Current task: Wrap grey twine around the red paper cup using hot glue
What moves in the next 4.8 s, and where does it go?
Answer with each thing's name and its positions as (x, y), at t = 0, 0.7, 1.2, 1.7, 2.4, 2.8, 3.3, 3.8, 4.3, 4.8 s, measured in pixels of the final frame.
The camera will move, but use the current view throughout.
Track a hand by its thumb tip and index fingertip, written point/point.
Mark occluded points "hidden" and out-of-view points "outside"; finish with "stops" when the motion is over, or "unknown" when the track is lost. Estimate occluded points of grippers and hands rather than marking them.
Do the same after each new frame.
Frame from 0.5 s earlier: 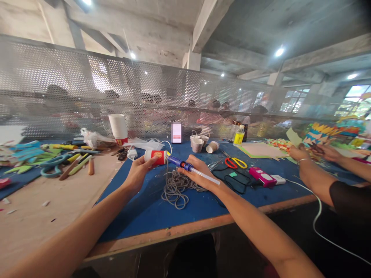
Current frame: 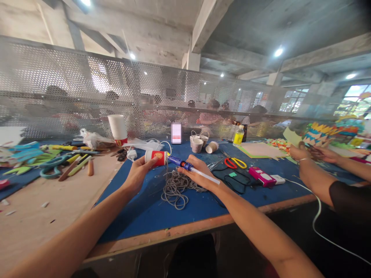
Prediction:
blue hot glue gun: (183, 164) (185, 163) (186, 162) (191, 156) (211, 165) stops
right hand: (178, 169)/(187, 171) (179, 167)/(188, 170) (180, 166)/(188, 170) (185, 159)/(189, 161) (215, 171)/(214, 164) (216, 172)/(214, 168) (217, 161)/(214, 155) (159, 173)/(164, 170) (173, 159)/(174, 161) (173, 156)/(174, 159)

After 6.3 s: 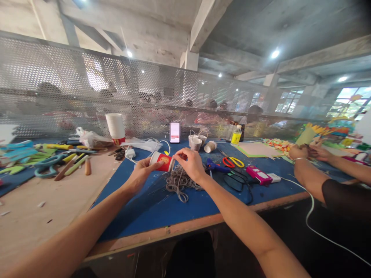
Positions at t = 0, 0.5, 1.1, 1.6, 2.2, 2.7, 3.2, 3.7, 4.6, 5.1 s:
left hand: (164, 162)/(166, 162) (164, 162)/(166, 162) (165, 163)/(167, 163) (166, 162)/(167, 163) (166, 163)/(168, 163) (163, 160)/(164, 159) (164, 160)/(166, 158) (162, 158)/(163, 159) (160, 157)/(161, 157) (159, 157)/(160, 157)
right hand: (173, 155)/(175, 158) (173, 155)/(174, 158) (174, 154)/(176, 158) (175, 155)/(176, 157) (176, 156)/(177, 158) (181, 151)/(177, 155) (173, 157)/(173, 161) (169, 165)/(170, 168) (172, 163)/(171, 162) (194, 152)/(192, 153)

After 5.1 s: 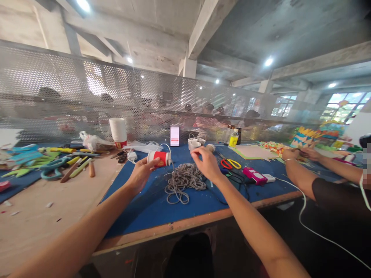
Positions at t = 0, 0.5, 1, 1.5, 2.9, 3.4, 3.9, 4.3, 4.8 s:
blue hot glue gun: (211, 167) (211, 167) (217, 150) (187, 155) (185, 163) stops
right hand: (194, 154)/(192, 155) (219, 172)/(215, 165) (216, 154)/(215, 152) (181, 159)/(181, 160) (180, 168)/(184, 168) stops

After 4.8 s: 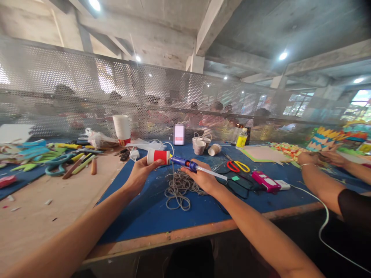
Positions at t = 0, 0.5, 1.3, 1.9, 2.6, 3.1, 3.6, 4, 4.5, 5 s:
blue hot glue gun: (188, 164) (189, 164) (190, 163) (190, 163) (188, 165) (187, 165) (193, 156) (210, 149) (218, 165) (216, 168)
right hand: (182, 169)/(188, 169) (183, 168)/(189, 169) (184, 167)/(190, 168) (184, 166)/(190, 167) (182, 169)/(189, 170) (182, 170)/(188, 170) (186, 162)/(186, 164) (210, 156)/(209, 150) (222, 171)/(222, 165) (223, 172)/(222, 165)

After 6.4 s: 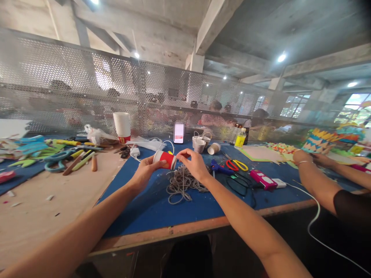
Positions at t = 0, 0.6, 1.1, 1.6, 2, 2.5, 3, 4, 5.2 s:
right hand: (177, 155)/(178, 158) (178, 155)/(179, 157) (178, 155)/(179, 157) (178, 155)/(179, 158) (178, 155)/(179, 158) (179, 156)/(179, 158) (179, 157)/(180, 159) (179, 158)/(179, 158) (221, 167)/(221, 164)

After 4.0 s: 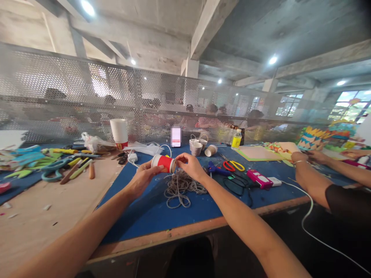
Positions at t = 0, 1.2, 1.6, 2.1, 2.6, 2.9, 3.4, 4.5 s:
red paper cup: (163, 164) (162, 165) (161, 163) (160, 163) (157, 161) stops
blue hot glue gun: (214, 168) (213, 168) (213, 168) (205, 154) (187, 159) (187, 163) (182, 167) (181, 168)
left hand: (165, 167)/(166, 164) (164, 164)/(164, 164) (164, 164)/(164, 163) (162, 163)/(164, 161) (159, 160)/(159, 161) stops
right hand: (176, 162)/(176, 161) (218, 169)/(218, 166) (220, 171)/(218, 165) (204, 159)/(204, 156) (182, 165)/(181, 165) (180, 169)/(184, 170) (179, 172)/(184, 172) (179, 173)/(185, 172)

